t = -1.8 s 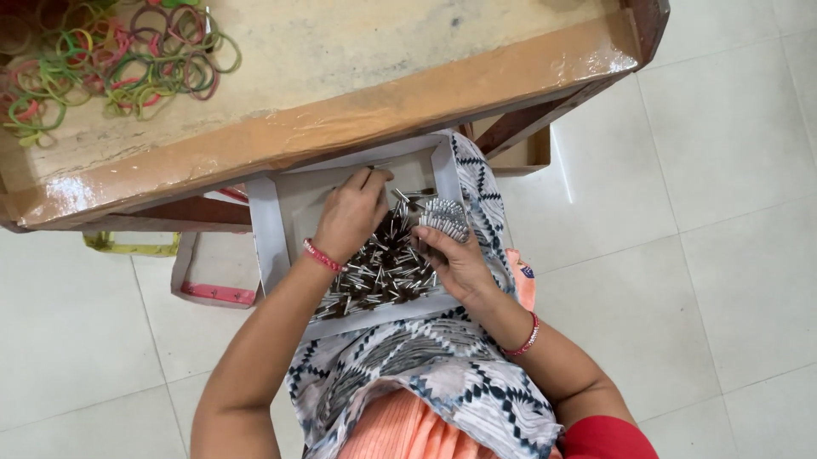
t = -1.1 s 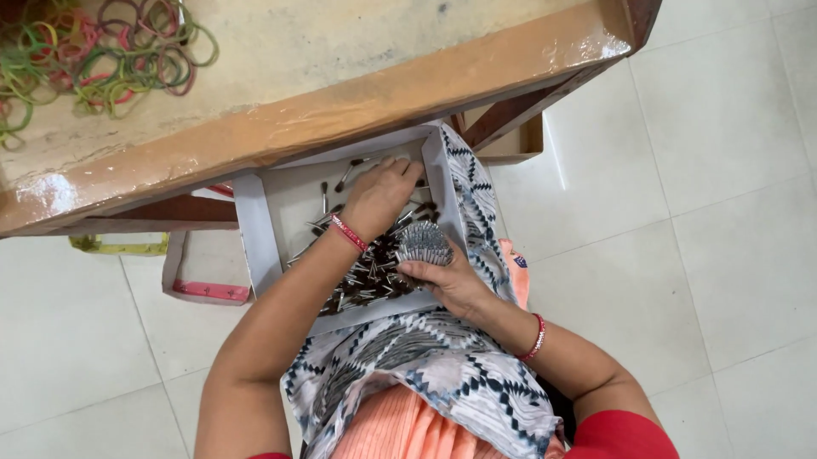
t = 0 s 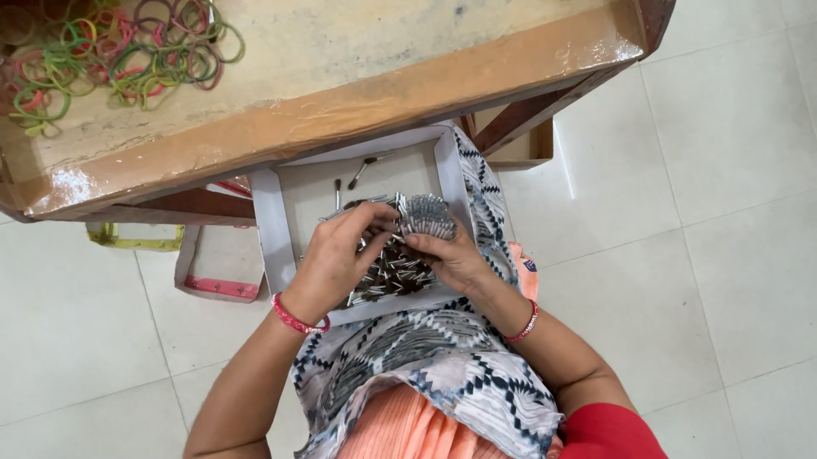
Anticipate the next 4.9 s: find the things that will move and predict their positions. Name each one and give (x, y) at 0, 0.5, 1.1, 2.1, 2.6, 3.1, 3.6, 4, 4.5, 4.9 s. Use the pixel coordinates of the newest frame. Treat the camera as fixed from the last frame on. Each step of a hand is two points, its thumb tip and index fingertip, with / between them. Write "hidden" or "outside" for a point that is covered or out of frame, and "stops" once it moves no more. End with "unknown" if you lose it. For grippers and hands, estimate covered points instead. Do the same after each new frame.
round bundle of brush heads: (426, 221) (427, 231) (421, 244) (415, 268) (430, 220) (438, 218) (451, 200) (450, 170) (442, 169) (441, 172)
rubber band: hidden hidden hidden hidden hidden hidden outside (160, 13) (166, 27) (207, 44)
left hand: (388, 235)/(393, 214) (419, 271)/(423, 204) (421, 277)/(437, 226) (416, 282)/(429, 236) (311, 165)/(302, 132) (165, 24)/(140, 14) outside (179, 23)/outside (179, 35)/outside (216, 52)/(202, 29)
right hand: (415, 236)/(413, 215) (408, 246)/(406, 220) (399, 259)/(394, 233) (406, 257)/(397, 235) (410, 245)/(407, 210) (413, 238)/(414, 202) (422, 225)/(426, 185) (415, 197)/(428, 138) (407, 200)/(415, 143) (409, 203)/(418, 151)

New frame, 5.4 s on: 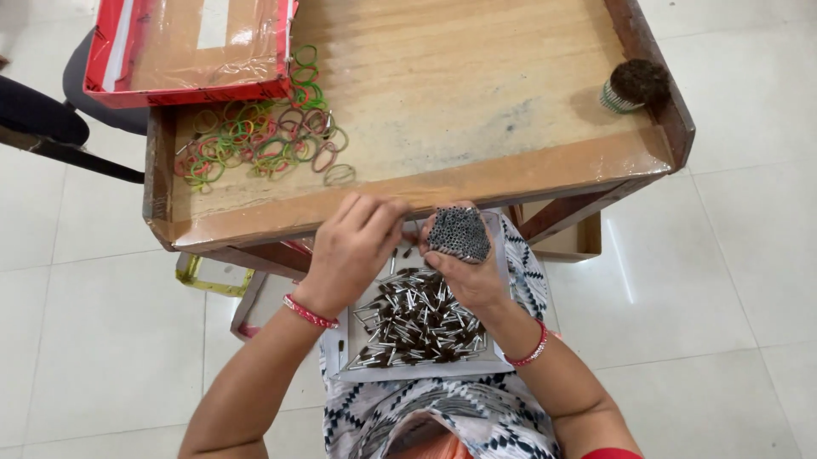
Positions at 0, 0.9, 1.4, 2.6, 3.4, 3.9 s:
round bundle of brush heads: (458, 235) (441, 269) (451, 257) (465, 252) (455, 279) (445, 285)
rubber band: (406, 223) (438, 263) (433, 269) (432, 241) hidden hidden
left hand: (398, 225)/(403, 207) (448, 310)/(430, 240) (466, 289)/(431, 227) (416, 239)/(422, 232) (449, 305)/(475, 246) (445, 314)/(463, 262)
right hand: (432, 255)/(445, 212) (427, 283)/(447, 233) (425, 272)/(451, 238) (439, 261)/(465, 230) (430, 299)/(439, 261) (425, 302)/(423, 273)

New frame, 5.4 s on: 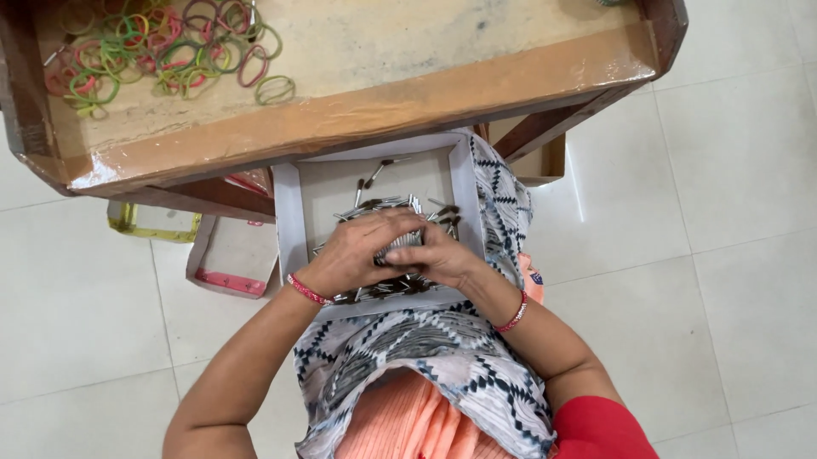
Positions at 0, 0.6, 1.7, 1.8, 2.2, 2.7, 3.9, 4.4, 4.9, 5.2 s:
round bundle of brush heads: (401, 247) (401, 258) (372, 227) (375, 223) (408, 86) (404, 33) (434, 22) (398, 4) outside (401, 30)
left hand: (406, 270)/(421, 223) (407, 280)/(420, 229) (381, 229)/(382, 200) (383, 221)/(387, 196) (378, 78)/(390, 58) (389, 82)/(384, 16) (453, 28)/outside outside (420, 14)/outside (436, 9)/outside
right hand: (396, 246)/(384, 223) (391, 253)/(387, 229) (393, 271)/(404, 219) (386, 262)/(408, 196) (411, 127)/(409, 67) (407, 82)/(420, 5) (442, 76)/(463, 11) (464, 51)/(475, 5) (472, 33)/(478, 22) (483, 32)/(484, 24)

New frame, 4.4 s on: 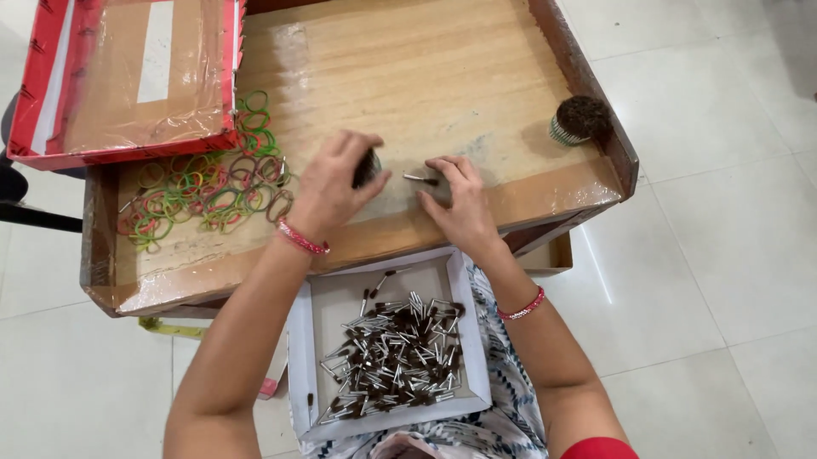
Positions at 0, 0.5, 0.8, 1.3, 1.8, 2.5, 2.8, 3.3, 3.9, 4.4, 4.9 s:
round bundle of brush heads: (364, 167) (362, 158) (369, 182) (354, 165) (353, 183) (361, 175) (359, 157) (374, 186) (373, 177) (368, 164) (377, 174)
single brush head with metal ferrule: (420, 180) (431, 178) (430, 177) (435, 183) (396, 190) (411, 172) (418, 181) (399, 178) (420, 181) (438, 184) (447, 182)
left hand: (383, 162)/(368, 131) (385, 172)/(377, 134) (392, 168)/(393, 138) (376, 178)/(367, 147) (377, 167)/(377, 167) (385, 171)/(374, 147) (379, 173)/(372, 143) (390, 172)/(390, 171) (383, 169)/(391, 155) (389, 179)/(384, 147) (390, 185)/(394, 155)
right hand: (423, 193)/(427, 165) (431, 182)/(434, 175) (435, 181)/(435, 175) (434, 182)/(434, 175) (401, 192)/(401, 184) (407, 176)/(406, 164) (420, 179)/(418, 174) (406, 191)/(400, 170) (402, 181)/(394, 160) (450, 185)/(447, 167) (451, 182)/(450, 166)

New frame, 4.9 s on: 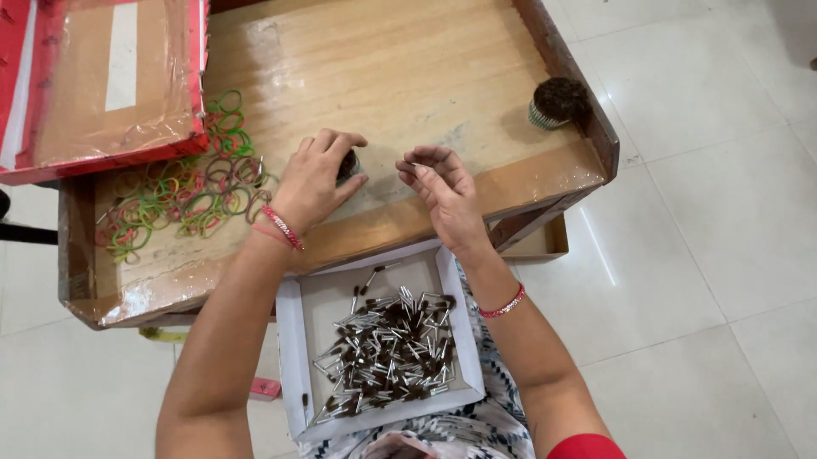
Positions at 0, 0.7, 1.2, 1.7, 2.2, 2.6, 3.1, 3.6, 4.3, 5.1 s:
round bundle of brush heads: (345, 166) (416, 122) (416, 122) (424, 144) (420, 170) (420, 170) (420, 170) (420, 170) (420, 170) hidden
small bunch of brush heads: hidden hidden hidden hidden (403, 330) (427, 325) (428, 337) (436, 342) stops
left hand: (359, 175)/(359, 144) (378, 189)/(352, 141) (412, 152)/(397, 119) (414, 174)/(391, 134) (359, 304)/(362, 289) (370, 312)/(368, 300) (397, 333)/(397, 315) (404, 322)/(417, 313) (436, 314)/(447, 296) (408, 324)/(419, 313)
right hand: (420, 166)/(417, 150) (488, 245)/(488, 233) (433, 150)/(442, 123) (432, 164)/(443, 131) (411, 330)/(405, 322) (438, 319)/(424, 324) (430, 334)/(419, 335) (442, 339)/(430, 348) (441, 352)/(431, 352) (440, 347)/(430, 352)

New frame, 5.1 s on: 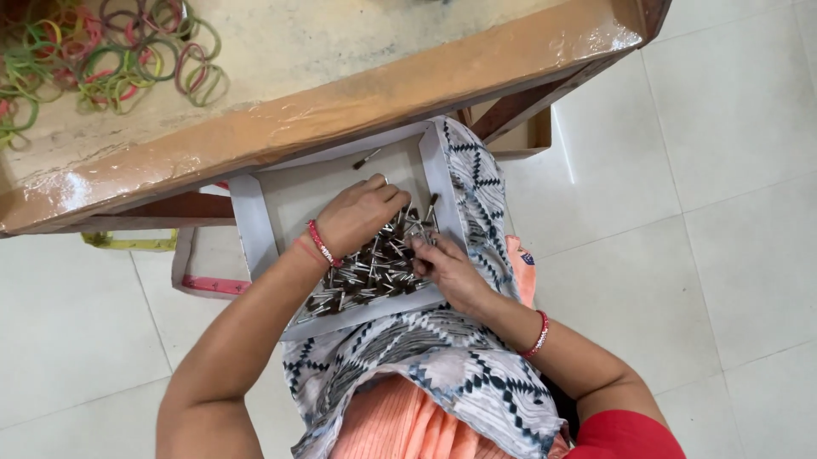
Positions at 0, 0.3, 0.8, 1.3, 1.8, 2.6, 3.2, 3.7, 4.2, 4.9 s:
small bunch of brush heads: (421, 238) (428, 241) (406, 230) (421, 232) (412, 231) (404, 236) (408, 238) (405, 234) (428, 237) (406, 233)
left hand: (388, 214)/(402, 202) (392, 215)/(401, 202) (400, 258)/(396, 207) (353, 194)/(370, 180) (389, 258)/(397, 244) (376, 250)/(376, 235) (377, 250)/(386, 230) (389, 263)/(376, 206) (372, 227)/(379, 210) (374, 262)/(375, 247)
right hand: (423, 238)/(411, 242) (428, 233)/(409, 240) (413, 226)/(397, 224) (416, 233)/(405, 246) (412, 227)/(396, 231) (402, 234)/(389, 236) (404, 237)/(387, 241) (403, 237)/(390, 237) (424, 232)/(409, 234) (401, 232)/(389, 228)

